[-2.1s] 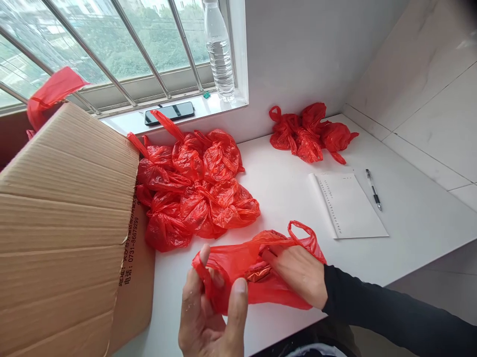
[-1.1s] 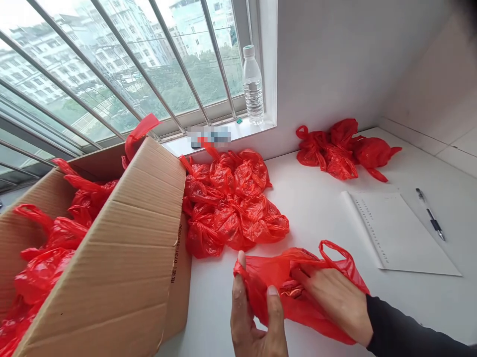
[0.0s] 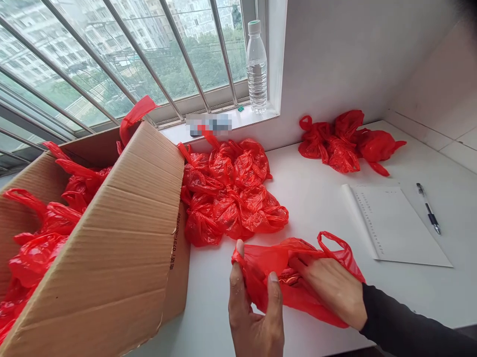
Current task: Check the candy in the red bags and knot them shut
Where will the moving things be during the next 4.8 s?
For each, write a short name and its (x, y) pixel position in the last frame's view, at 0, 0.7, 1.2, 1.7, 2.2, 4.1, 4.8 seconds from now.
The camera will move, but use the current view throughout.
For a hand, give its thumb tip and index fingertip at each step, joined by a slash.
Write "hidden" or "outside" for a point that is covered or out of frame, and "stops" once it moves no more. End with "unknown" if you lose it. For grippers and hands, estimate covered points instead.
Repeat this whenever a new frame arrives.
left hand: (267, 270)/(227, 249) (271, 272)/(226, 250) (273, 272)/(233, 250) (278, 278)/(235, 252) (274, 281)/(239, 261) (282, 289)/(240, 261) (280, 289)/(241, 261)
right hand: (304, 276)/(298, 278) (308, 276)/(297, 272) (305, 270)/(296, 271) (302, 265)/(296, 270) (302, 272)/(293, 271) (312, 284)/(308, 285) (314, 283)/(305, 282)

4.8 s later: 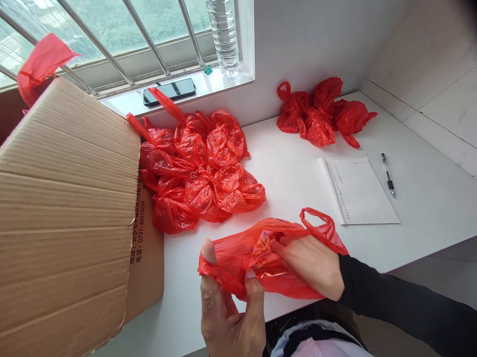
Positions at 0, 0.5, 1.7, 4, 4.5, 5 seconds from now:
red plastic bag of candy: (267, 258) (270, 258) (271, 257) (289, 286) (274, 260) (270, 268)
left hand: (252, 272)/(205, 251) (256, 274)/(209, 260) (254, 271)/(202, 254) unknown
right hand: (287, 257)/(279, 257) (283, 253)/(279, 258) (283, 250)/(275, 252) (290, 268)/(279, 266) (269, 285)/(251, 243) (269, 270)/(262, 250)

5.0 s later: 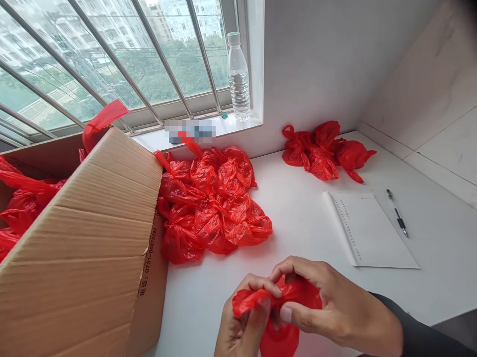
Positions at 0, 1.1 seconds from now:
left hand: (277, 300)/(276, 308) (229, 346)/(247, 330)
right hand: (281, 318)/(273, 292) (312, 259)/(315, 271)

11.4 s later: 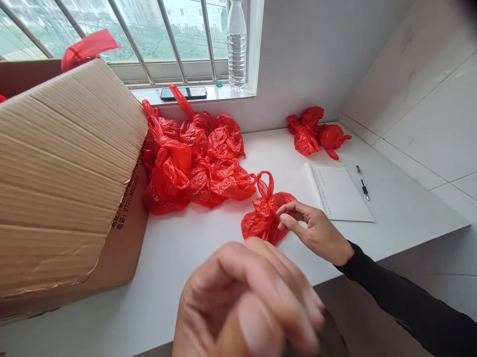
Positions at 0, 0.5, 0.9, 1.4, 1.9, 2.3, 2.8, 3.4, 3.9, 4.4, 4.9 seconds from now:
red plastic bag of candy: (267, 218) (270, 219) (268, 224) (265, 220) (273, 220) (259, 228) (263, 236) (260, 236) (255, 232) stops
left hand: (235, 249)/(245, 265) (260, 225)/(262, 221) (246, 229)/(243, 211) (237, 220)/(225, 202) (227, 233)/(225, 222) (228, 224)/(230, 239) (236, 230)/(242, 232) (232, 223)/(236, 226) (233, 228)/(235, 223) (233, 227)/(230, 225) (230, 230)/(227, 222)
right hand: (282, 217)/(278, 217) (282, 214)/(275, 203) (286, 216)/(282, 201) (297, 206)/(296, 201) (319, 208)/(323, 194) (277, 224)/(277, 235) (276, 233)/(277, 232) (273, 233)/(270, 230) (267, 230)/(262, 225) (268, 226)/(262, 222) (275, 236)/(270, 237)

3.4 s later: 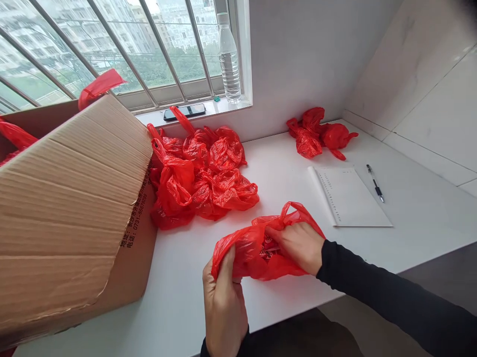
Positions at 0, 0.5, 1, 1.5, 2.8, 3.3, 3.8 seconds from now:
red plastic bag of candy: (263, 250) (258, 246) (256, 244) (257, 247) (259, 244) (254, 243) (254, 243)
right hand: (278, 245)/(275, 241) (273, 242)/(266, 236) (272, 238)/(266, 234) (280, 248)/(275, 249) unknown

